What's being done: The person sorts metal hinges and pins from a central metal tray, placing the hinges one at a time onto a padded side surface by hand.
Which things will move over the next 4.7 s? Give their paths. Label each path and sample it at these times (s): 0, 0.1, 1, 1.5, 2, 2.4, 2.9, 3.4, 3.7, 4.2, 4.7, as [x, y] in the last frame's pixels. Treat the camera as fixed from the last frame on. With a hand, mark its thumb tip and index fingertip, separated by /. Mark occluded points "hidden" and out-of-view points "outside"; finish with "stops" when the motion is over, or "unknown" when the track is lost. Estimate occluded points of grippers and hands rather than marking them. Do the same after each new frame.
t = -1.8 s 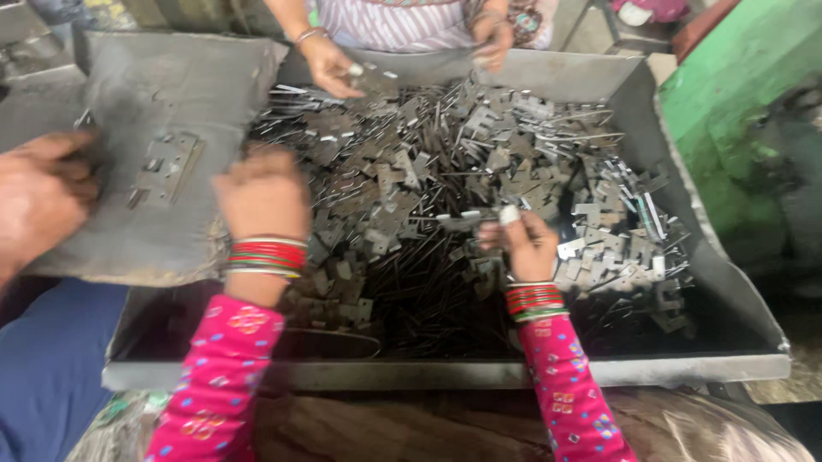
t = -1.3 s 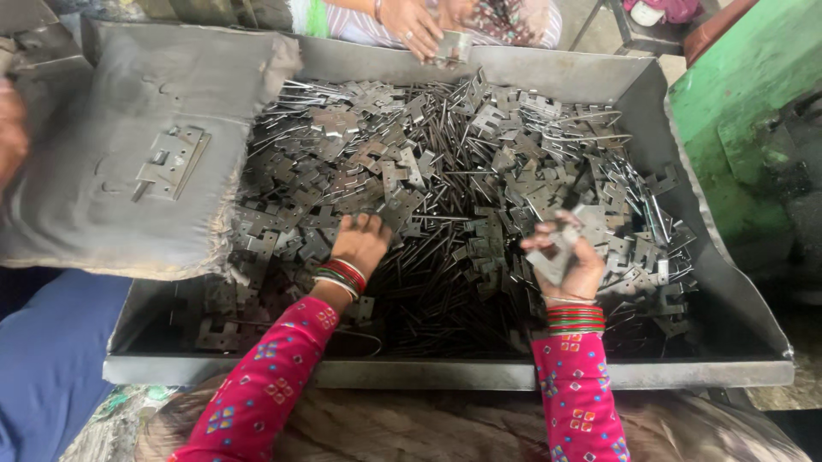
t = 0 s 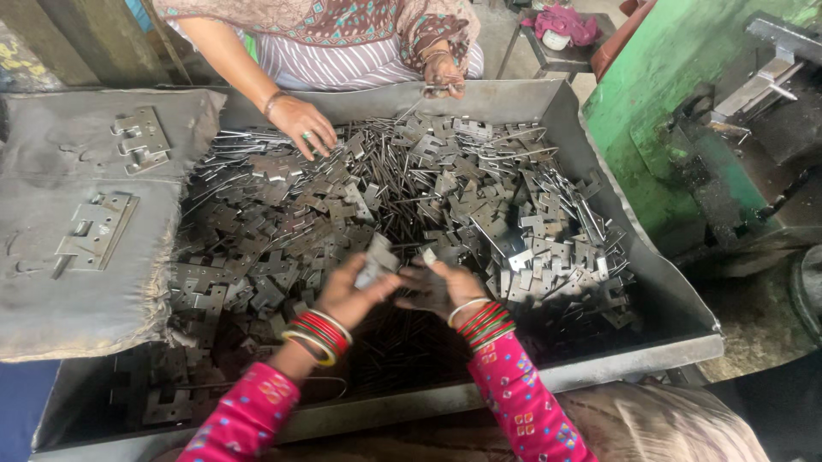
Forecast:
grey steel hinge: [376, 262] [390, 284] [364, 258] [92, 206] [26, 246] stops
steel hinge leaf: [421, 285] [402, 287] hidden hidden hidden hidden hidden hidden hidden hidden hidden
brownish steel hinge: hidden hidden hidden hidden hidden hidden hidden [344, 280] [344, 254] [394, 278] [167, 173]
steel hinge leaf: hidden hidden hidden hidden [446, 245] [482, 243] [366, 279] [383, 270] [471, 253] [408, 280] hidden
left hand: [390, 282]/[386, 265] [400, 301]/[386, 276] [342, 281]/[349, 253] [64, 220]/[69, 213] [268, 235]/[251, 242] [316, 303]/[314, 305] [329, 289]/[308, 284] [345, 309]/[318, 285] [335, 238]/[333, 227] [394, 301]/[392, 281] [147, 207]/[148, 201]
right hand: [428, 262]/[414, 264] [412, 258]/[389, 267] [423, 262]/[441, 246] [422, 275]/[438, 257] [445, 257]/[454, 255] [513, 226]/[474, 222] [370, 287]/[365, 278] [376, 283]/[382, 273] [483, 230]/[473, 230] [414, 257]/[391, 272] [429, 276]/[445, 263]

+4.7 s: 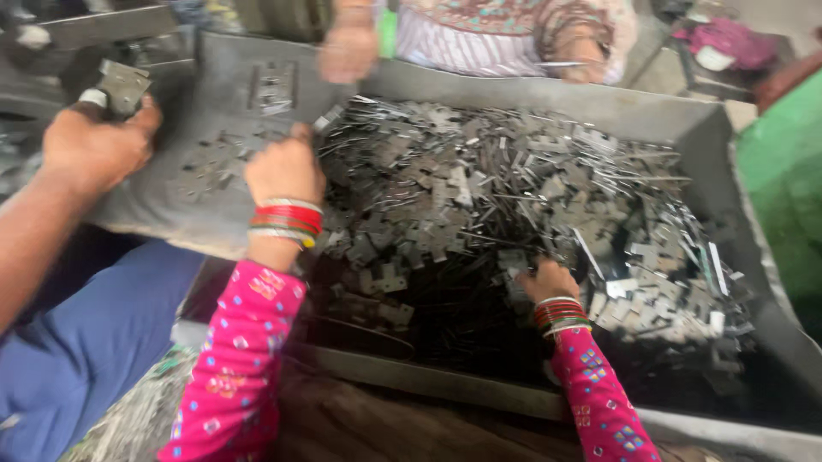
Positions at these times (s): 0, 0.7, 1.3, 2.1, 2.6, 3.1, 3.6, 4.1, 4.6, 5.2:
brownish steel hinge: [321, 126] [173, 152] stops
grey steel hinge: hidden hidden [365, 245] [412, 212] [458, 258] [356, 142] [118, 143] [136, 149] stops
steel hinge leaf: hidden [514, 258] [472, 279] [517, 260] [483, 279] hidden hidden hidden hidden hidden
steel hinge leaf: hidden hidden hidden hidden hidden [514, 263] [512, 266] [532, 267] [465, 293] [479, 285]
left hand: [299, 152]/[301, 147] [394, 208]/[386, 208] [393, 262]/[390, 259] [405, 190]/[424, 208] [452, 268]/[449, 257] [345, 168]/[346, 155] [149, 118]/[129, 111] [409, 279]/[410, 276] [398, 299]/[397, 292] [430, 253]/[424, 244]
right hand: [518, 277]/[537, 270] [512, 268]/[527, 260] [460, 288]/[472, 282] [525, 248]/[499, 244] [494, 259]/[480, 262] [517, 287]/[539, 276] [513, 287]/[535, 278] [553, 257]/[555, 247] [467, 303]/[471, 288] [474, 292]/[474, 277]

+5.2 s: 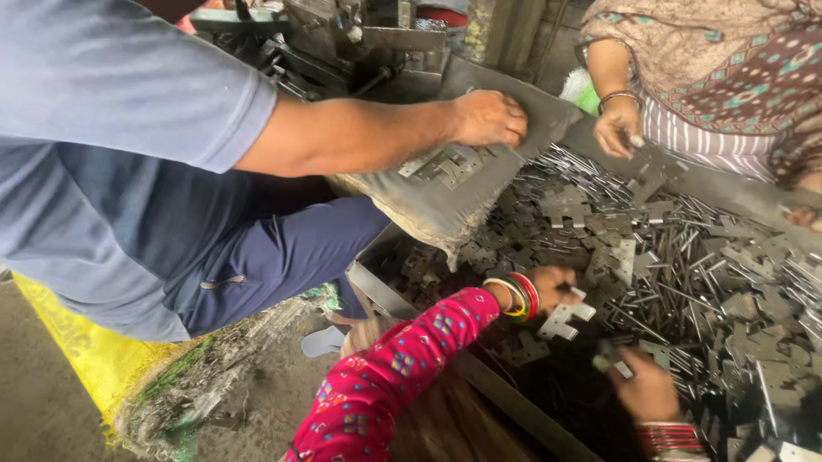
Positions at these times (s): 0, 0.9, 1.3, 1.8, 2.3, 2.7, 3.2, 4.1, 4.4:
shiny steel hinge: [566, 318] [571, 316] [579, 322] [585, 315] [592, 305] [584, 201] stops
steel hinge leaf: hidden hidden hidden [661, 347] [668, 350] [687, 357] [693, 359] [757, 379] [749, 407]
grey steel hinge: hidden hidden hidden hidden hidden hidden hidden [567, 343] [591, 283]
left hand: [576, 306]/[571, 295] [572, 311]/[573, 297] [580, 319]/[587, 305] [577, 319]/[589, 301] [580, 311]/[593, 290] [537, 198]/[554, 171] [550, 230]/[552, 214] [570, 364]/[580, 322] [604, 262]/[620, 256]
right hand: [607, 367]/[612, 352] [624, 346]/[636, 341] [658, 364]/[680, 364] [635, 355]/[632, 344] [640, 347]/[648, 340] [657, 356]/[664, 352] [663, 357]/[667, 351] [729, 371]/[728, 363] [784, 391]/[759, 381]

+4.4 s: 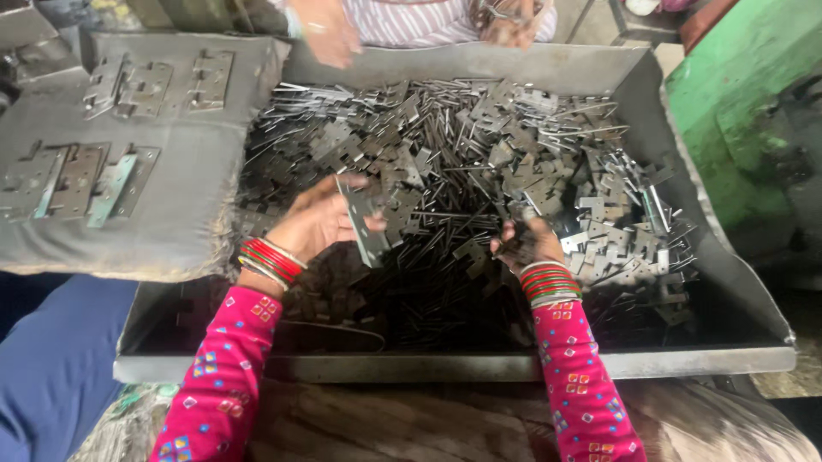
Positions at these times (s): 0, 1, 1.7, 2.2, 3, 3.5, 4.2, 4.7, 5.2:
grey steel hinge: [363, 221] [379, 207] [355, 203] [375, 199] [152, 175] [152, 175] [152, 175] hidden hidden
steel hinge leaf: hidden hidden hidden hidden hidden [471, 240] [496, 212] [434, 245] [495, 218]
left hand: [350, 202]/[366, 185] [369, 209]/[378, 195] [354, 208]/[361, 193] [368, 212]/[368, 191] [296, 184]/[280, 174] [376, 296]/[371, 286] [371, 321]/[370, 313] [360, 272]/[363, 262] [398, 272]/[383, 262]
right hand: [529, 213]/[516, 215] [382, 262]/[384, 260] [645, 152]/[636, 151] [522, 203]/[517, 199] [467, 253]/[481, 238] [468, 258]/[478, 234] [489, 211]/[477, 215] [438, 254]/[445, 245] [468, 218]/[473, 207]

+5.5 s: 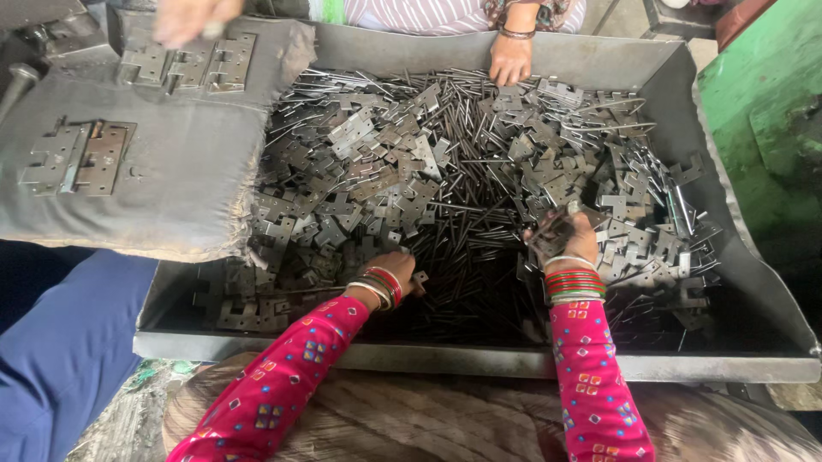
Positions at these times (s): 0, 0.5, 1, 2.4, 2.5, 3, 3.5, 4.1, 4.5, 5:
grey steel hinge: [414, 282] [419, 303] [421, 199] [225, 117] [217, 126] [168, 128] [168, 128] hidden hidden hidden
steel hinge with rusty pin: hidden hidden hidden hidden hidden hidden [394, 208] [389, 179] [461, 253] [319, 152]
steel hinge leaf: hidden hidden hidden hidden hidden [566, 215] [415, 267] [511, 229] [472, 261] hidden
left hand: [420, 289]/[406, 271] [406, 288]/[408, 283] [386, 180]/[391, 176] [215, 136]/[215, 124] [211, 132]/[199, 115] [396, 260]/[379, 259] [403, 223]/[392, 213] [382, 174]/[382, 169] [466, 272]/[460, 245] [316, 173]/[315, 148]
right hand: [575, 208]/[564, 214] [554, 213]/[543, 219] [523, 222]/[513, 211] [523, 280]/[532, 268] [514, 277]/[522, 266] [597, 214]/[587, 214] [410, 275]/[423, 263] [519, 213]/[498, 210] [477, 234]/[456, 247] [562, 251]/[587, 251]

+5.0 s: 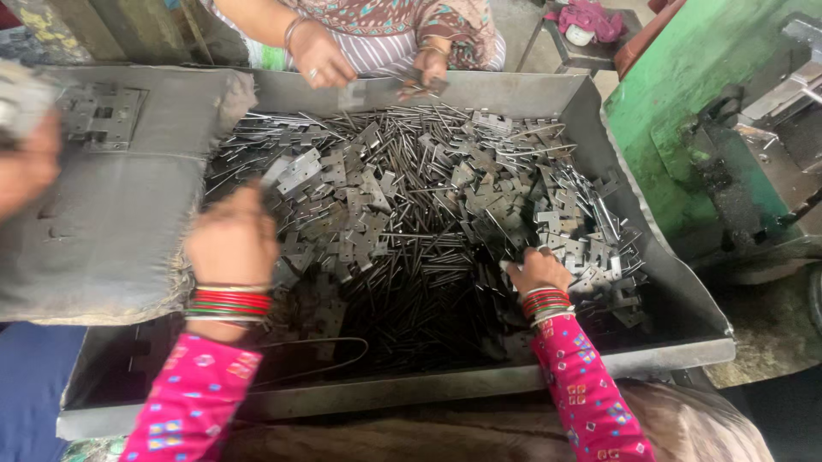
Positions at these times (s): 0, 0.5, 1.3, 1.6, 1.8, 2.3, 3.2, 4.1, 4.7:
steel hinge with rusty pin: [257, 195] [130, 220] [97, 212] stops
grey steel hinge: hidden hidden hidden [362, 257] [348, 240] [366, 265] [99, 189] [41, 219] [41, 219]
steel hinge leaf: hidden hidden [456, 262] [400, 292] [415, 292] [453, 285] hidden hidden hidden
steel hinge leaf: hidden hidden hidden hidden hidden hidden [506, 302] [496, 272] [399, 313]
left hand: [255, 217]/[253, 192] [180, 203]/[158, 196] [343, 318]/[334, 304] [372, 266]/[350, 239] [338, 227]/[337, 216] [372, 256]/[373, 260] [54, 203]/[55, 199] [329, 315]/[327, 312] [351, 251]/[356, 246]
right hand: [505, 264]/[527, 261] [506, 270]/[525, 263] [440, 273]/[443, 259] [408, 298]/[412, 288] [412, 311]/[422, 293] [440, 266]/[433, 267] [501, 299]/[514, 292] [484, 265]/[476, 265] [410, 320]/[403, 313]

